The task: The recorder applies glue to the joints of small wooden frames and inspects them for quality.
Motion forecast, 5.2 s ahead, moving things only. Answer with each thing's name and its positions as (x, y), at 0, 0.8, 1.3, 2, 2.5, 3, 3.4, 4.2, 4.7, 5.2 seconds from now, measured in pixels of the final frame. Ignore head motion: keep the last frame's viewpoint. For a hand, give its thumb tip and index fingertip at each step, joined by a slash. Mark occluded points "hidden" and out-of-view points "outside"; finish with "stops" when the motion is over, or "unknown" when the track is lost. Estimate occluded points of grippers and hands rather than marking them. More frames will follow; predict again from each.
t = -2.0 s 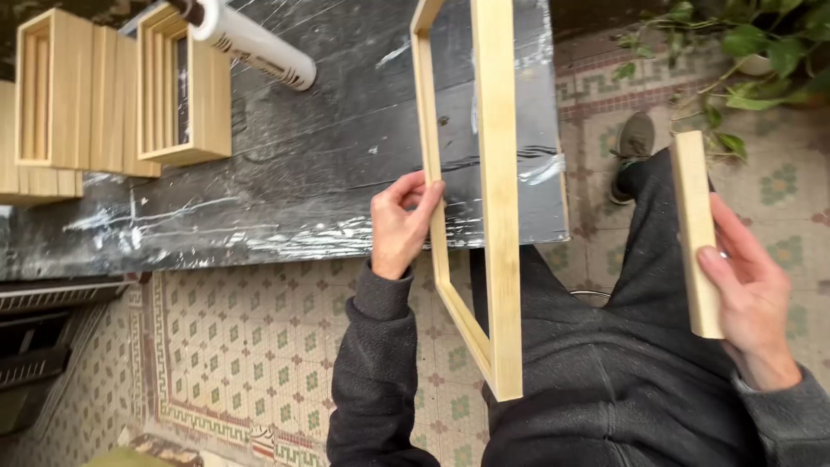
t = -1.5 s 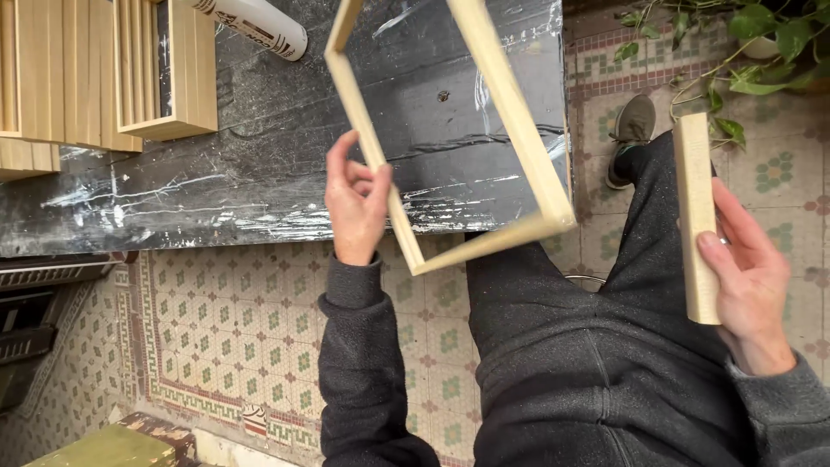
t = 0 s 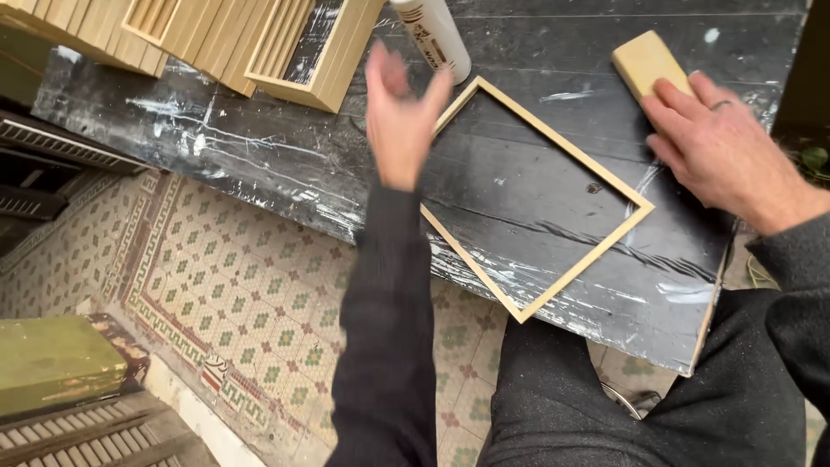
rectangular wooden frame: (521, 197) (506, 173) (450, 285) (446, 385) (441, 377) (395, 379) (374, 403) (375, 371) stops
tan sanding block: (664, 91) (693, 108) stops
white glue bottle with brown nozzle: (432, 31) outside outside (675, 371) (627, 342) (415, 164) (357, 143) (356, 151) stops
left hand: (448, 76)/(376, 42) (590, 290)/(585, 239) (538, 406)/(518, 377) (490, 449)/(459, 428) (475, 429)/(448, 412) (416, 406)/(393, 398) (395, 406)/(372, 403) (394, 364)/(375, 365) stops
right hand: (651, 148)/(650, 106) outside unknown

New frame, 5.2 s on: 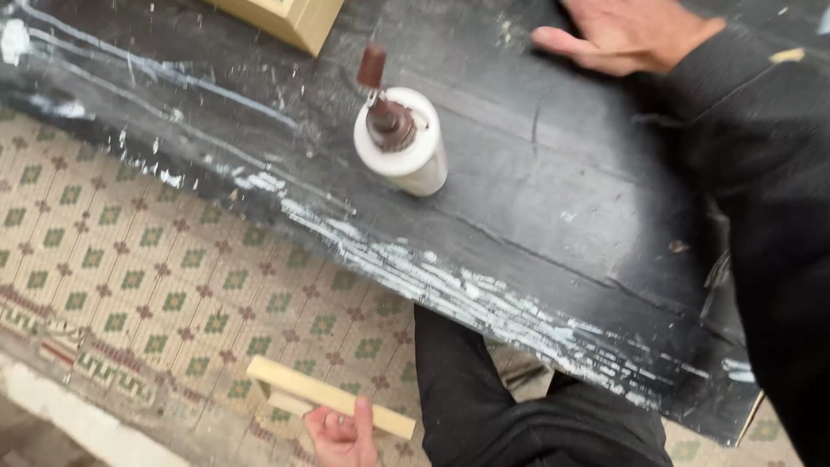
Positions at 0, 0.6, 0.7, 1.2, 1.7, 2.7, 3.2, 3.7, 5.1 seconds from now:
rectangular wooden frame: (329, 402) (342, 411) (338, 417) (329, 408) (361, 404) (349, 424) (351, 421) (328, 440) outside
left hand: (363, 400)/(337, 402) (378, 413)/(349, 417) (375, 418)/(344, 421) (369, 414)/(337, 419) (398, 413)/(369, 411) (401, 436)/(370, 432) (397, 432)/(366, 428) (373, 444)/(347, 439) outside

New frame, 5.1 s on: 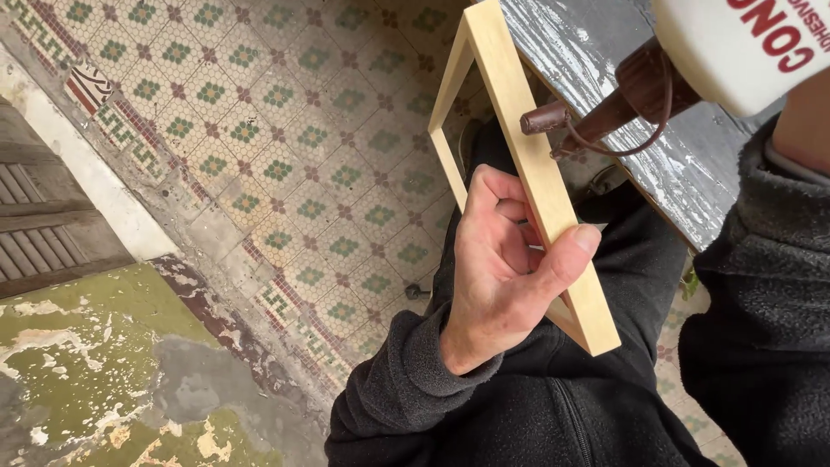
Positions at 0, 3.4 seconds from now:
rectangular wooden frame: (521, 182) (441, 142)
left hand: (585, 237)/(542, 207) (483, 162)/(449, 151)

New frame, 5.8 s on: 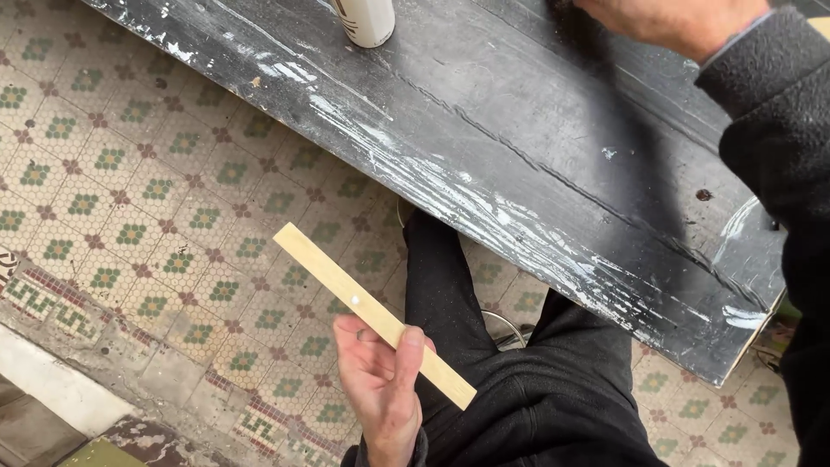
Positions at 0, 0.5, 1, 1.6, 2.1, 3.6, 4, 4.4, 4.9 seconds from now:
rectangular wooden frame: (373, 315) (371, 318) (390, 350) (384, 406) (390, 414) (391, 436) (394, 434) (396, 433) (389, 441)
left hand: (415, 334)/(383, 323) (413, 337)/(379, 319) (445, 376)/(411, 352) (467, 457)/(426, 403) outside/(435, 416) outside/(432, 437) outside/(439, 434) outside/(441, 433) outside/(438, 447)

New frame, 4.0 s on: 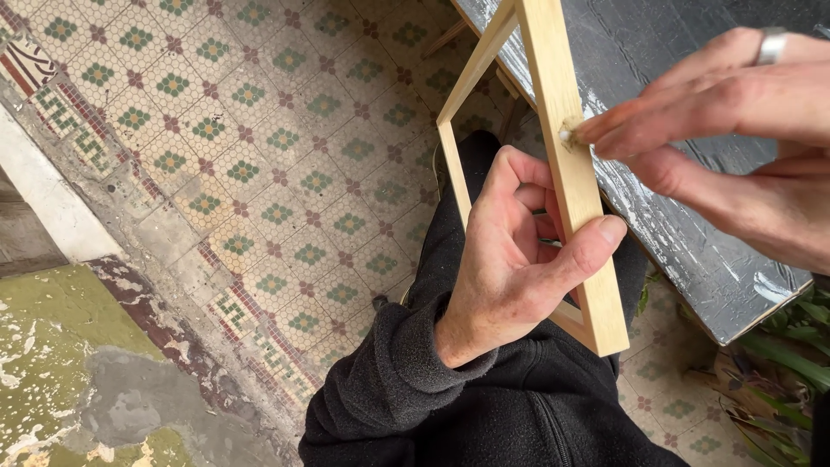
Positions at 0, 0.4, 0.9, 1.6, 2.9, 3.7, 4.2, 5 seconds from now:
left hand: (608, 235)/(567, 194) (612, 236)/(570, 193) (613, 238)/(569, 197) (617, 238)/(575, 196) (620, 245)/(577, 206) (629, 248)/(587, 207) (626, 249)/(582, 209) (628, 259)/(584, 216)
right hand: (622, 157)/(615, 148) (619, 143)/(608, 136) (624, 144)/(616, 137) (638, 172)/(633, 153) (641, 168)/(630, 157) (662, 168)/(639, 169) (651, 187)/(636, 178) (648, 201)/(629, 184)

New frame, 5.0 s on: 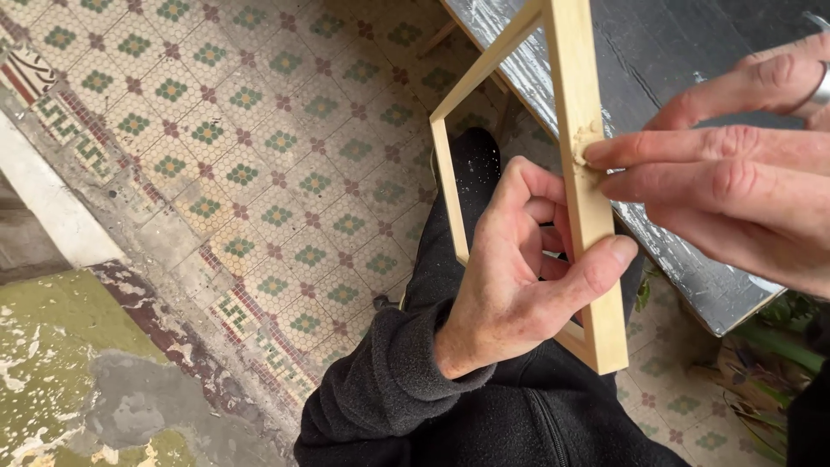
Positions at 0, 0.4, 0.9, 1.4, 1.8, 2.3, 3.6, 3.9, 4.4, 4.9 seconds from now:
rectangular wooden frame: (532, 179) (533, 178) (536, 179) (538, 182) (541, 183) (537, 187) (551, 200) stops
left hand: (620, 255)/(576, 213) (620, 253)/(576, 214) (621, 256)/(573, 214) (626, 265)/(582, 222) (630, 266)/(584, 224) (626, 268)/(586, 220) (630, 282)/(587, 230) (635, 287)/(596, 232) stops
right hand: (639, 196)/(618, 179) (633, 203)/(619, 182) (637, 185)/(621, 183) (649, 192)/(633, 183) (640, 208)/(634, 196) (644, 214)/(639, 200) (690, 200)/(671, 199) (711, 222)/(656, 219) (712, 228)/(643, 215) (728, 255)/(664, 232)

